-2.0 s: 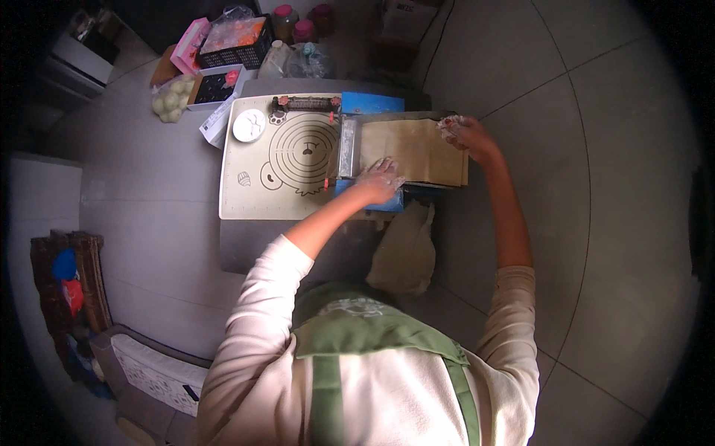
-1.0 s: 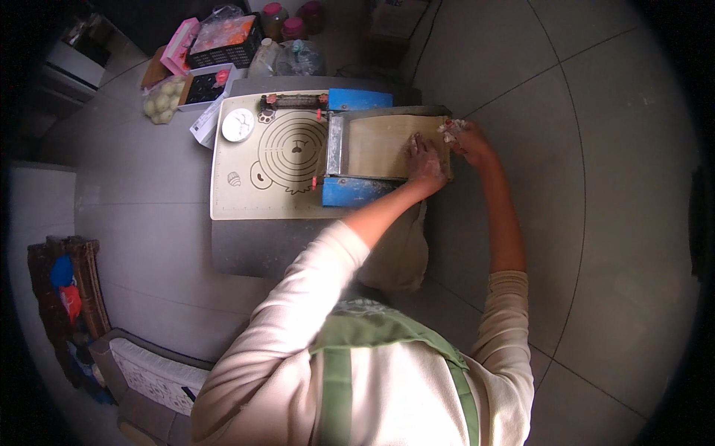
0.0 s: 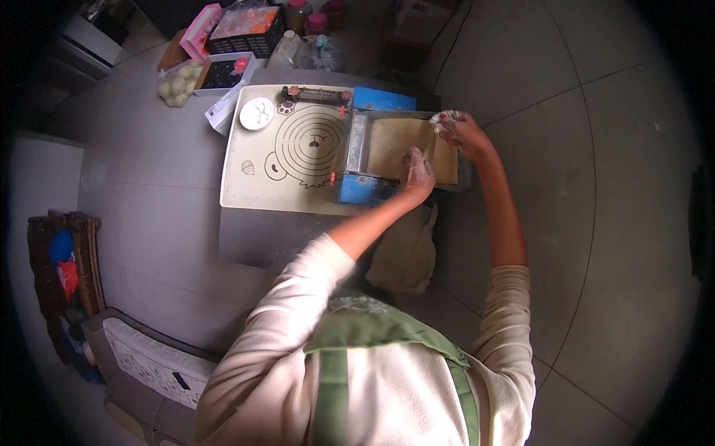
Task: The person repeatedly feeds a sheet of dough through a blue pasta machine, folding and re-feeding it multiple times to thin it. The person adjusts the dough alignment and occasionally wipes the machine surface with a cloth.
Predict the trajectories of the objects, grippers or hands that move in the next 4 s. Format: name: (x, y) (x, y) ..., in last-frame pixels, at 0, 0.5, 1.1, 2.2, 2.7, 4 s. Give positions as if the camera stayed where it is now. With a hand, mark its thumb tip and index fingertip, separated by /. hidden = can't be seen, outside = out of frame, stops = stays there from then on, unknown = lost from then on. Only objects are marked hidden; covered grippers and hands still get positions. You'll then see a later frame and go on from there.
left hand: (426, 164)/(417, 149) (449, 160)/(442, 150) (472, 166)/(474, 157) (450, 160)/(438, 143) (461, 166)/(453, 151) (438, 164)/(438, 141)
right hand: (440, 118)/(437, 119) (447, 111)/(444, 116) (458, 114)/(453, 116) (459, 120)/(458, 126) (424, 129)/(426, 121) (464, 130)/(459, 134)

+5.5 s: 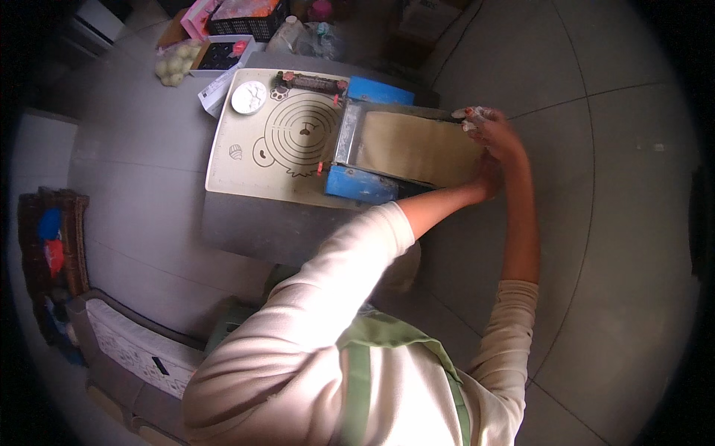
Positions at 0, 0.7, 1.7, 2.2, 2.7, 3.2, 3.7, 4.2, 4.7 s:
sheet of dough: (420, 149) (413, 149) (417, 153) (418, 149) (418, 156) (421, 156) (408, 152) (409, 154) (402, 147)
left hand: (501, 169)/(503, 155) (399, 151)/(397, 131) (397, 155)/(404, 132) (460, 169)/(473, 150) (431, 159)/(442, 138) (417, 160)/(419, 151) (436, 165)/(448, 145) (390, 147)/(389, 140) (402, 178)/(408, 166)
right hand: (470, 111)/(464, 115) (446, 123)/(453, 112) (462, 110)/(460, 118) (481, 118)/(476, 132) (468, 113)/(468, 125) (469, 113)/(465, 128) (466, 121)/(463, 135) (443, 119)/(439, 132) (436, 130)/(433, 140)

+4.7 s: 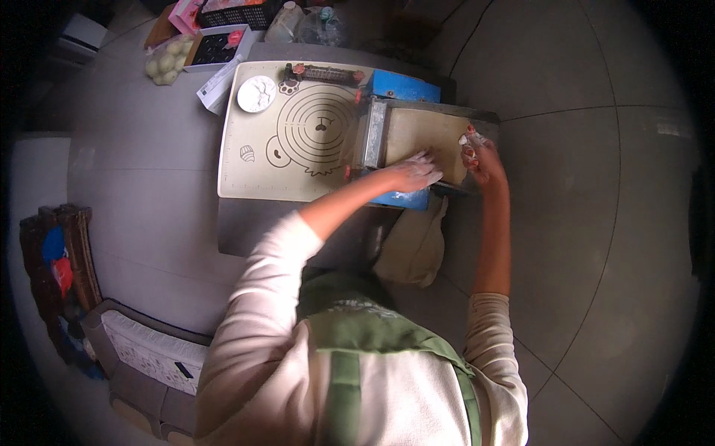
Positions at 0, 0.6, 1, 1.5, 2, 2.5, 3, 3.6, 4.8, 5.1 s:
sheet of dough: (427, 142) (422, 146) (422, 146) (422, 146) (422, 146) (422, 146) (422, 146) (422, 146) (372, 144) (374, 144)
left hand: (432, 178)/(437, 163) (341, 147)/(335, 135) (310, 182)/(288, 150) unknown
right hand: (469, 130)/(466, 141) (453, 134)/(448, 144) (455, 137)/(453, 150) stops

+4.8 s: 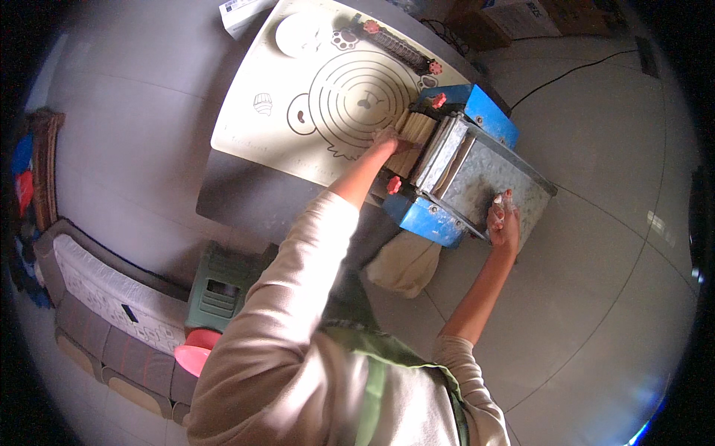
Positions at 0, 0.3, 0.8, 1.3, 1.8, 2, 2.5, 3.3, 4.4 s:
sheet of dough: (411, 143) (412, 142) (408, 143) (373, 127) (546, 207) (550, 225) (542, 231) (565, 264) (558, 248)
red adjustment knob: (439, 100) (439, 100) (439, 100) (439, 100) (439, 100) (439, 100) (439, 100) (449, 116) (516, 161)
left hand: (418, 146)/(393, 131) (422, 148)/(405, 138) (413, 144)/(405, 143) (374, 120)/(376, 123) (524, 130)/(537, 146) (551, 168)/(558, 192) (513, 187)/(506, 181) (417, 78)/(412, 81) (363, 173)/(369, 165)
right hand: (508, 192)/(501, 199) (509, 193)/(500, 201) (510, 194)/(501, 202) (512, 194)/(504, 201) (569, 230)/(559, 232) (582, 229)/(573, 231) (547, 170)/(535, 174) (555, 191)/(537, 196) (552, 189)/(536, 198)

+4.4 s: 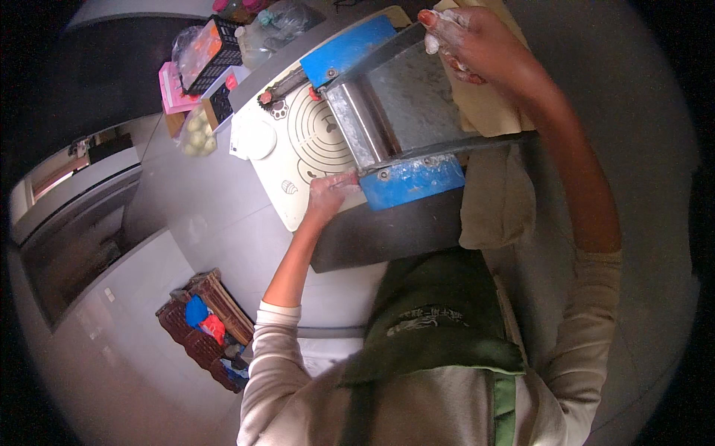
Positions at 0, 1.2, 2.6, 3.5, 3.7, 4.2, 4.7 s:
sheet of dough: (489, 84) (490, 76) (490, 81) (453, 73) (450, 70) (455, 77) (454, 80)
left hand: (350, 186)/(354, 174) (311, 100)/(316, 95) (447, 67)/(450, 67) (403, 75)/(408, 71) (398, 77)/(399, 73) (400, 102)/(402, 94) (391, 114)/(393, 100)
right hand: (429, 15)/(441, 47) (419, 25)/(434, 57) (425, 5)/(435, 29) (437, 45)/(440, 52) (427, 48)/(432, 56) (399, 55)/(413, 69) (394, 64)/(405, 75)

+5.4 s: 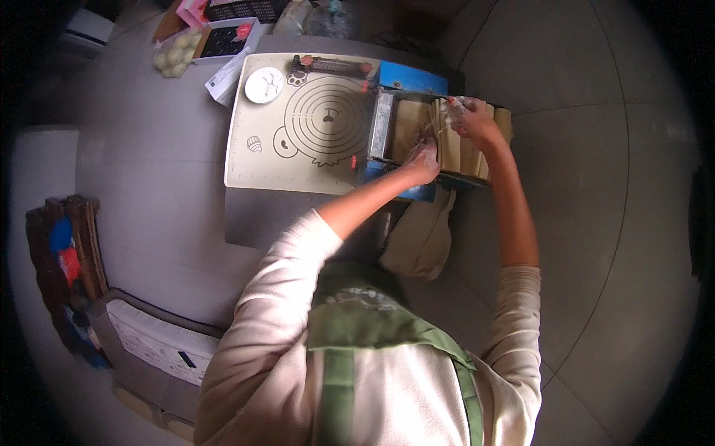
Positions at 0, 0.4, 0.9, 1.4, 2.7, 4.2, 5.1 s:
left hand: (437, 160)/(439, 153) (443, 166)/(441, 143) (459, 159)/(462, 125) (463, 143)/(440, 120) (439, 165)/(444, 151) (463, 193)/(470, 187) (393, 115)/(398, 110)
right hand: (449, 107)/(454, 103) (449, 102)/(455, 96) (456, 98)/(462, 96) (464, 104)/(469, 98) (461, 111)/(463, 104) (448, 116)/(448, 117) (467, 121)/(466, 121)

